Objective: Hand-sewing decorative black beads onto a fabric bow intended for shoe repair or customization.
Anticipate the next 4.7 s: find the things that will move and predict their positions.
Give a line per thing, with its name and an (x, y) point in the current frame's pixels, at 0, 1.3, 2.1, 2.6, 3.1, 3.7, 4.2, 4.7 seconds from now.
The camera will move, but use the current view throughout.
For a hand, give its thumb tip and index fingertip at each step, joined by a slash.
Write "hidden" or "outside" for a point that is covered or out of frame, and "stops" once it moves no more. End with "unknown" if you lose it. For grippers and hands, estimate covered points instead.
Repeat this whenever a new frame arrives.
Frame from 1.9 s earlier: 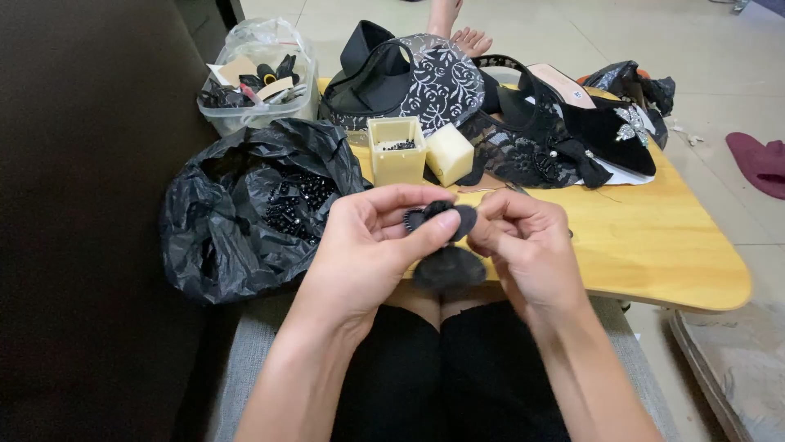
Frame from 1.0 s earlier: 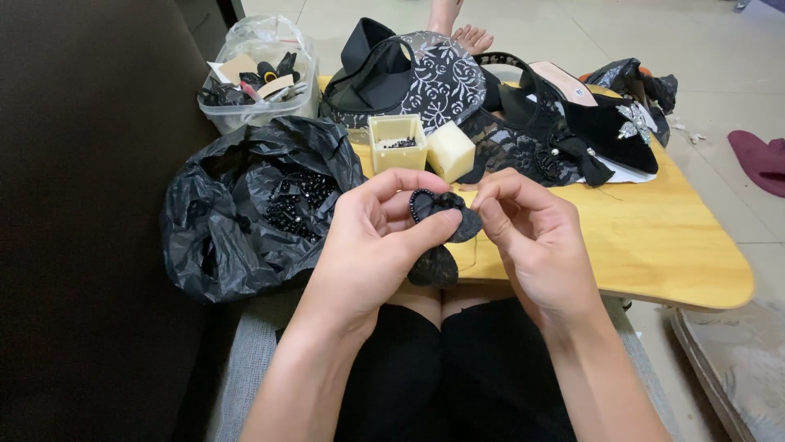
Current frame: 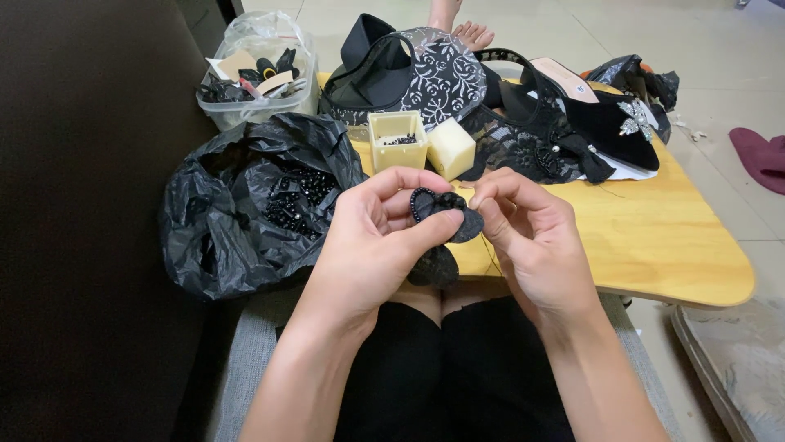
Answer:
black fabric bow: (439, 243) (439, 244) (446, 241) (443, 239) (433, 235) (413, 206) (225, 176) (439, 233)
sewing needle with black thread: (470, 204) (468, 204) (470, 200) (461, 195) (450, 190) (458, 155) (597, 167) (457, 201)
left hand: (451, 226)/(450, 191) (451, 226)/(449, 192) (457, 225)/(451, 192) (449, 224)/(443, 190) (436, 216)/(425, 186) (420, 216)/(411, 184) (237, 177)/(211, 149) (441, 215)/(429, 184)
right hand: (474, 208)/(474, 211) (470, 211)/(472, 211) (475, 205)/(468, 204) (469, 211)/(462, 193) (482, 198)/(457, 187) (490, 177)/(484, 167) (607, 165)/(600, 165) (467, 212)/(457, 199)

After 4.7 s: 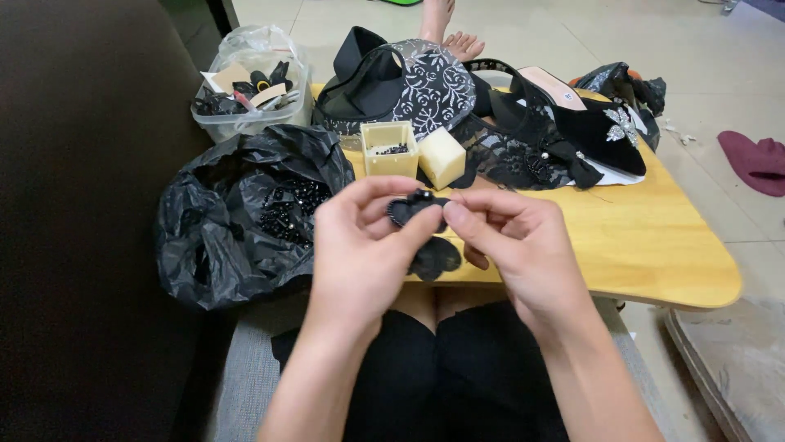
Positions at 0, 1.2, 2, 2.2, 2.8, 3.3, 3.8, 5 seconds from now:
black fabric bow: (429, 238) (445, 234) stops
sewing needle with black thread: (445, 206) (517, 161) (307, 218) (312, 217) (292, 210) (282, 234) stops
black plastic bag of beads: (250, 214) (250, 214) (289, 239) (286, 234) (286, 239) stops
left hand: (429, 221)/(417, 190) (379, 182)/(377, 169) (269, 233)/(225, 239) (260, 232)/(242, 228) (258, 224)/(255, 237) (269, 229)/(253, 235) (264, 230)/(247, 232) (266, 232)/(244, 232)
right hand: (455, 217)/(445, 205) (527, 163)/(516, 163) (320, 220)/(315, 221) (326, 221)/(322, 227) (305, 217)/(302, 219) (294, 238)/(293, 238) (297, 240)/(293, 243) (295, 239)/(279, 225)

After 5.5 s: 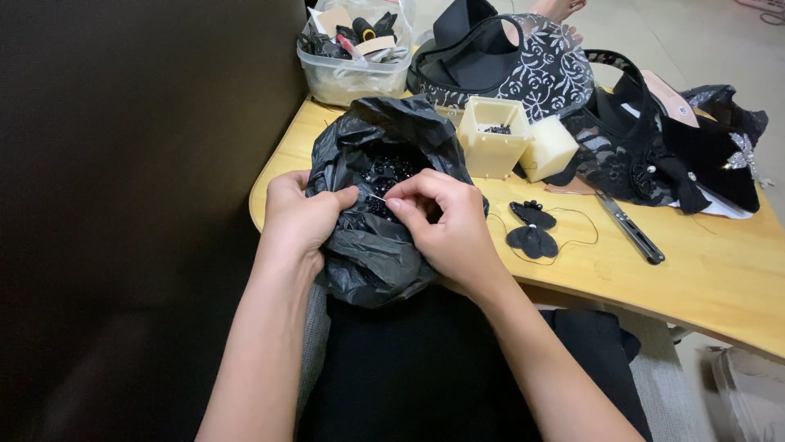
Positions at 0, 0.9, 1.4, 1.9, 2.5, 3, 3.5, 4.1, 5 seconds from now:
sewing needle with black thread: (379, 198) (374, 206) (381, 194) (387, 205) (384, 205) (389, 198) (389, 197) (388, 191) (430, 174)
right hand: (391, 203)/(385, 200) (388, 210)/(378, 201) (395, 199)/(387, 199) (400, 208)/(393, 210) (396, 204)/(373, 195) (400, 199)/(390, 197) (399, 198)/(391, 198) (399, 196)/(390, 189) (435, 169)/(421, 155)

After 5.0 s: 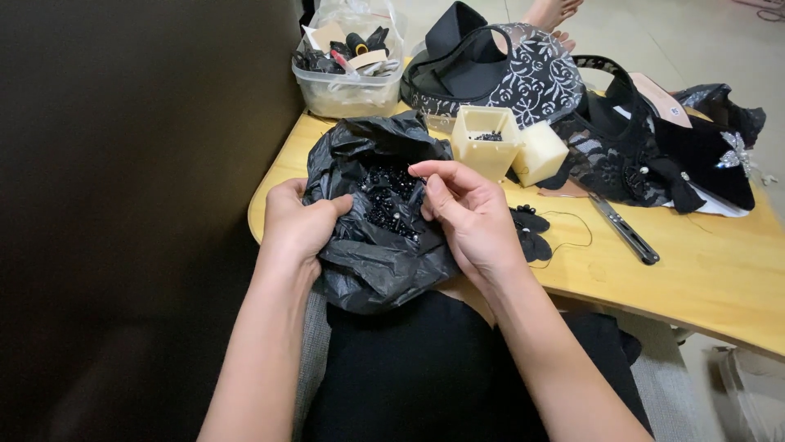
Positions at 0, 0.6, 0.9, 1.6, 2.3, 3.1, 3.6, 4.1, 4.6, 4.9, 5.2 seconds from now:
black fabric bow: (531, 232) (531, 232) (531, 232) (531, 232) (531, 232) (531, 232) (465, 229) (492, 282) (520, 285) (540, 287) (540, 257)
sewing needle with black thread: (424, 180) (422, 182) (422, 183) (530, 174) (589, 220) (607, 208) (702, 223) hidden hidden hidden (600, 217)
black plastic bag of beads: (378, 211) (378, 211) (379, 212) (398, 173) (409, 177) stops
left hand: (351, 196)/(331, 188) (347, 195)/(328, 189) (348, 197)/(328, 191) (372, 125)/(365, 112) (596, 181)/(607, 189) (601, 206)/(592, 202) (489, 120)/(499, 111) (559, 187)/(556, 184) (578, 230)/(574, 225) (581, 229)/(583, 245) (591, 256)/(597, 234)
right hand: (429, 175)/(415, 163) (425, 179)/(415, 169) (424, 178)/(414, 170) (541, 178)/(525, 166) (596, 237)/(583, 223) (629, 213)/(618, 204) (717, 220)/(706, 216) (639, 203)/(637, 170) (565, 253)/(545, 249) (579, 255)/(565, 269) (626, 224)/(602, 222)

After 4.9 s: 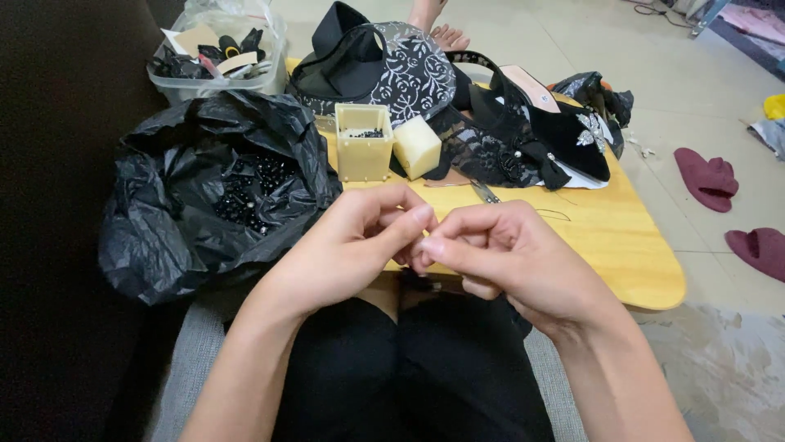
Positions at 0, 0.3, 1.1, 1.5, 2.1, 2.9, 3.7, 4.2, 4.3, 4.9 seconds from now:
black fabric bow: (415, 282) (408, 253) (442, 254) (441, 249) (447, 252) (450, 271) (441, 280) stops
sewing needle with black thread: hidden (439, 210) (437, 210) (437, 206) (454, 202) (474, 217) (458, 245) (452, 244) stops
left hand: (427, 223)/(435, 238) (430, 248)/(441, 226) (428, 244)/(425, 233) (429, 234)/(440, 218) (441, 212)/(452, 215) (443, 234)/(455, 243) (437, 250)/(437, 258) (435, 254)/(440, 254) (435, 258)/(439, 251) (438, 247)/(442, 252)
right hand: (427, 248)/(419, 263) (461, 214)/(443, 215) (453, 209)/(449, 206) (454, 205)/(454, 201) (470, 203)/(465, 198) (485, 222)/(477, 206) (469, 250)/(467, 253) (463, 250)/(461, 253) (462, 246)/(461, 247) (462, 244)/(459, 243)

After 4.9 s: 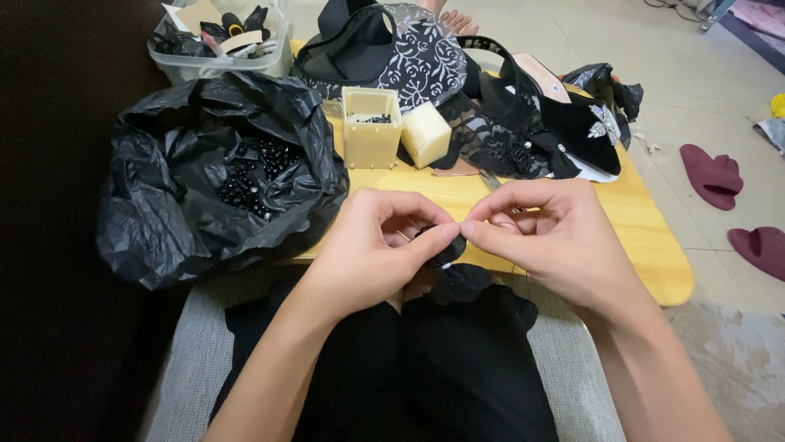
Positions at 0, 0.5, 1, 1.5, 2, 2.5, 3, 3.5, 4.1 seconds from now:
black fabric bow: (448, 264) (440, 238) (340, 185) (134, 150) (324, 157) (421, 181) (423, 180) (424, 179) (410, 159)
sewing needle with black thread: (461, 227) (479, 204) (495, 180) (574, 153) (483, 172) (446, 161) (443, 161) (440, 157) (425, 142)
left hand: (447, 235)/(450, 240) (441, 217)/(444, 212) (322, 145)/(327, 141) (83, 113)/(82, 113) (307, 120)/(313, 115) (411, 157)/(415, 150) (418, 161)/(419, 152) (418, 160)/(420, 151) (408, 148)/(410, 131)
right hand: (471, 232)/(467, 232) (492, 209)/(487, 207) (509, 192)/(497, 203) (587, 156)/(577, 164) (511, 152)/(502, 148) (464, 172)/(485, 221) (458, 178)/(478, 223) (457, 177)/(478, 220) (437, 160)/(436, 202)

